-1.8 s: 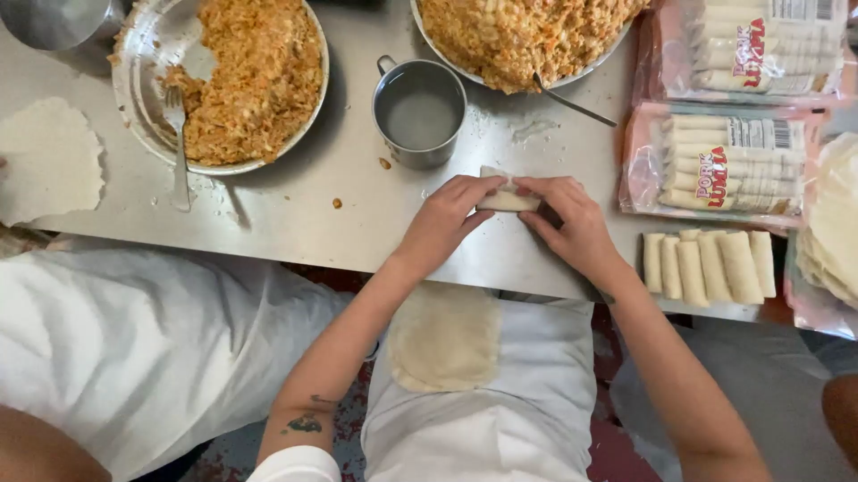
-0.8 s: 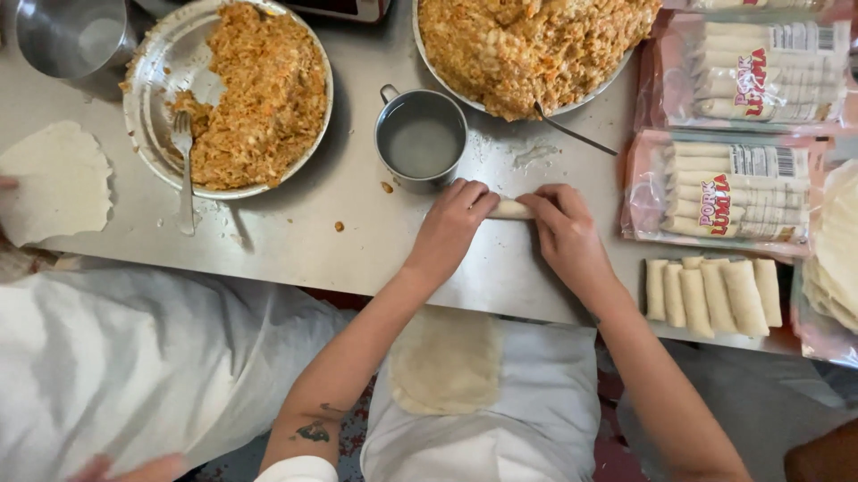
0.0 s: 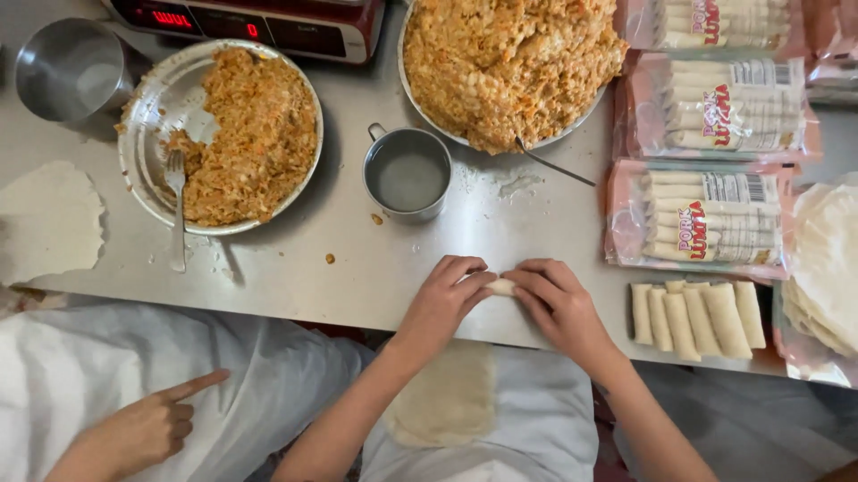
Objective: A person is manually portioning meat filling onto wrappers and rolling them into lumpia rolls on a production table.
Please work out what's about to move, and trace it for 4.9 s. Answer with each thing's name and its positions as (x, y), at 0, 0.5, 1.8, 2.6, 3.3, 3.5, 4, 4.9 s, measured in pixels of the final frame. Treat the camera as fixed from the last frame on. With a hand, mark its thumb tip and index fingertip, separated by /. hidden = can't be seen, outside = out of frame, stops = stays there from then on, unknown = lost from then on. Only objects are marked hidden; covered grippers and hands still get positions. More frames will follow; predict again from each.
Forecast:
rolled lumpia: (501, 287) (506, 272) (522, 301) hidden hidden hidden hidden hidden
thin lumpia wrapper: (444, 395) (444, 395) (444, 395) (444, 395) (450, 391) (438, 384) (476, 384) (496, 271)
left hand: (491, 290)/(494, 280) (491, 279)/(500, 264) (502, 305)/(511, 270) (411, 356)/(405, 345) (420, 347)/(411, 332) (473, 401)/(470, 377) (451, 370)/(444, 345) (515, 287)/(513, 244)
right hand: (516, 288)/(510, 276) (528, 280)/(514, 266) (529, 315)/(526, 285) (781, 348)/(853, 329) (481, 360)/(485, 352) (483, 364)/(490, 342) (511, 369)/(514, 349) (558, 259)/(544, 244)

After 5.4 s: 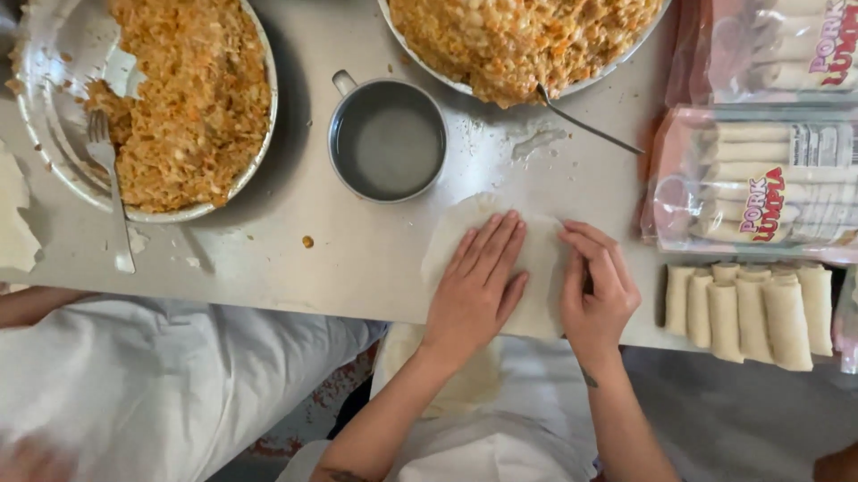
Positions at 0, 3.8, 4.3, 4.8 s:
metal fork: (586, 127) (583, 119) (665, 74) (624, 79)
left hand: (527, 272)/(525, 225) outside (489, 329)/(489, 322) (491, 314)/(487, 287)
right hand: (580, 245)/(561, 235) (568, 120)/(592, 114) (692, 118)/(669, 78) (632, 93)/(620, 80)

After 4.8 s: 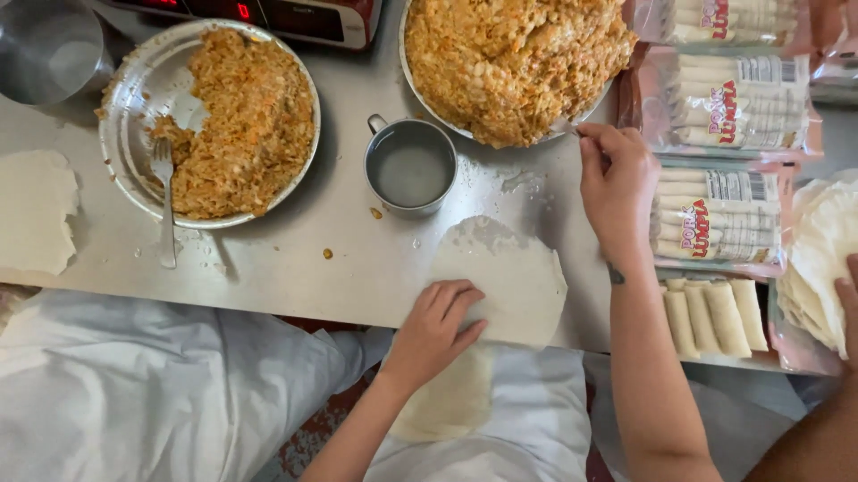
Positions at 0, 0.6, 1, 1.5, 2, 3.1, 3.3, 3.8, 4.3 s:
metal fork: (582, 133) (534, 310) (578, 281) (580, 166) (577, 137) (567, 158) stops
left hand: (485, 320)/(482, 295) (458, 341)/(467, 282) (473, 349)/(485, 283) (487, 337)/(482, 282) (483, 354)/(478, 279) (493, 288)/(497, 262) (499, 319)/(499, 283) (467, 295)/(474, 288) (457, 300)/(428, 295)
right hand: (589, 144)/(579, 134) (544, 306)/(537, 298) (580, 273)/(579, 267) (584, 173)/(576, 163) (586, 156)/(575, 145) (544, 245)/(527, 207) (502, 318)/(503, 279) (538, 289)/(529, 287) (543, 297)/(568, 311)

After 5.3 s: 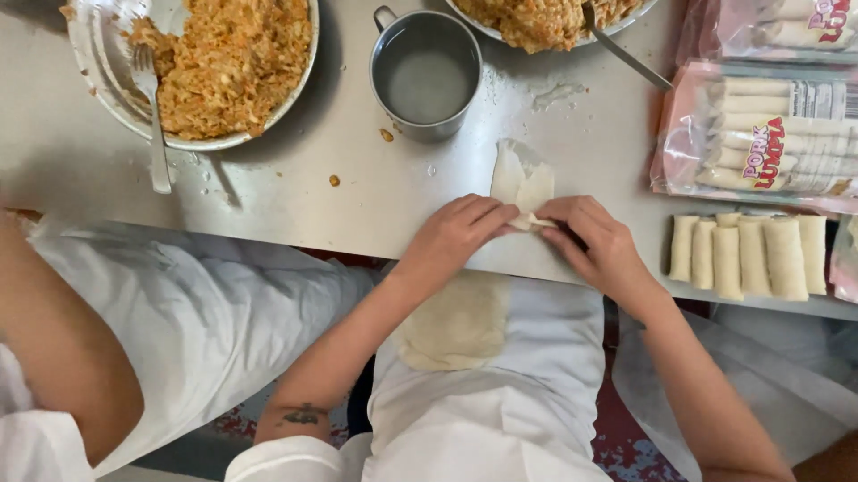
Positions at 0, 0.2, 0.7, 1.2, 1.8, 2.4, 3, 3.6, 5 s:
thin lumpia wrapper: (523, 194) (523, 184) (525, 176) (524, 159) (533, 224) (530, 211) (539, 252) hidden hidden
left hand: (506, 222)/(509, 207) (516, 211)/(516, 195) (510, 182)/(519, 167) (519, 160)/(520, 147) (514, 231)/(522, 225) (517, 218)/(518, 205) (519, 254)/(526, 223) (420, 270)/(422, 246) (480, 330)/(477, 318)
right hand: (541, 225)/(535, 211) (536, 210)/(536, 195) (541, 176)/(535, 153) (533, 159)/(527, 143) (544, 235)/(539, 213) (542, 220)/(536, 202) (552, 268)/(543, 236) (833, 286)/(838, 251) (500, 270)/(507, 266)

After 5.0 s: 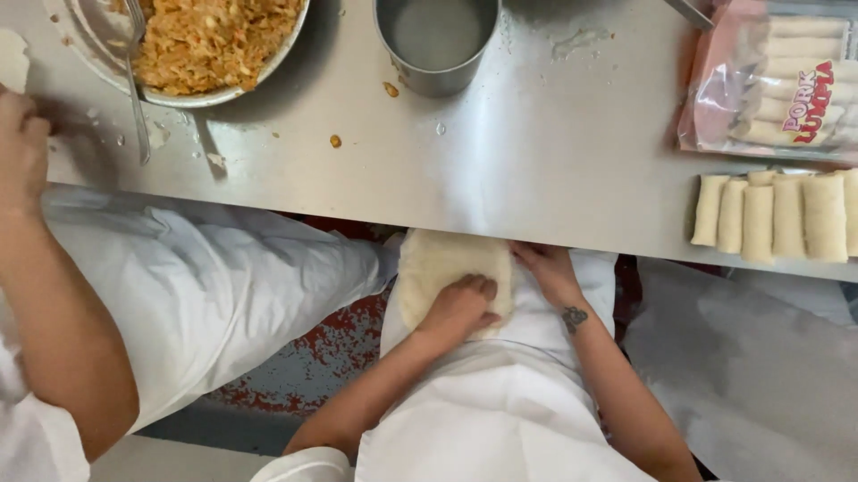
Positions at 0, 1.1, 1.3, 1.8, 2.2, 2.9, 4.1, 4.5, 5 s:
thin lumpia wrapper: (454, 284) (460, 285) (462, 288) (470, 284) (464, 287) (455, 287) (486, 299) (542, 194) (538, 184)
left hand: (490, 303)/(486, 291) (490, 312)/(492, 293) (488, 299)/(496, 288) (465, 263)/(470, 247) (498, 263)/(482, 242) (402, 241)/(403, 251) (474, 316)/(472, 283) (485, 151)/(496, 116) (555, 203)/(523, 128)
right hand: (511, 242)/(518, 238) (505, 297)/(508, 273) (491, 309)/(504, 272) (495, 292)/(505, 272) (497, 262)/(516, 254) (505, 248)/(510, 254) (502, 311)/(502, 283) (604, 153)/(610, 141) (527, 119)/(518, 77)

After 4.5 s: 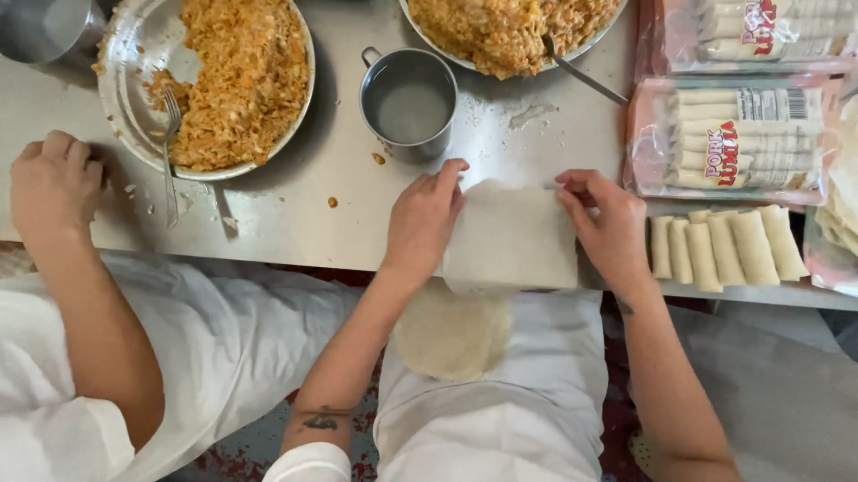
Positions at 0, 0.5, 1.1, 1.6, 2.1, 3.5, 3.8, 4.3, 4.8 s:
thin lumpia wrapper: (509, 236) (505, 227) (502, 228) (500, 223) (512, 230) (512, 230) (512, 230) (520, 218) (508, 221)
metal fork: (581, 75) (581, 75) (581, 75) (581, 75) (612, 37) (560, 253) (560, 253) (561, 53) (575, 74)
left hand: (459, 202)/(464, 173) (522, 243)/(488, 182) (510, 278)/(459, 211) (511, 281)/(457, 212) (510, 251)/(490, 201) (480, 287)/(475, 235) (492, 278)/(486, 226) (511, 230)/(497, 223) (511, 264)/(513, 224)
right hand: (559, 198)/(562, 188) (486, 174)/(474, 142) (517, 199)/(499, 155) (518, 224)/(503, 177) (613, 75)/(610, 66) (569, 258)/(564, 259) (559, 258)/(557, 252) (574, 72)/(560, 58) (519, 259)/(515, 216)

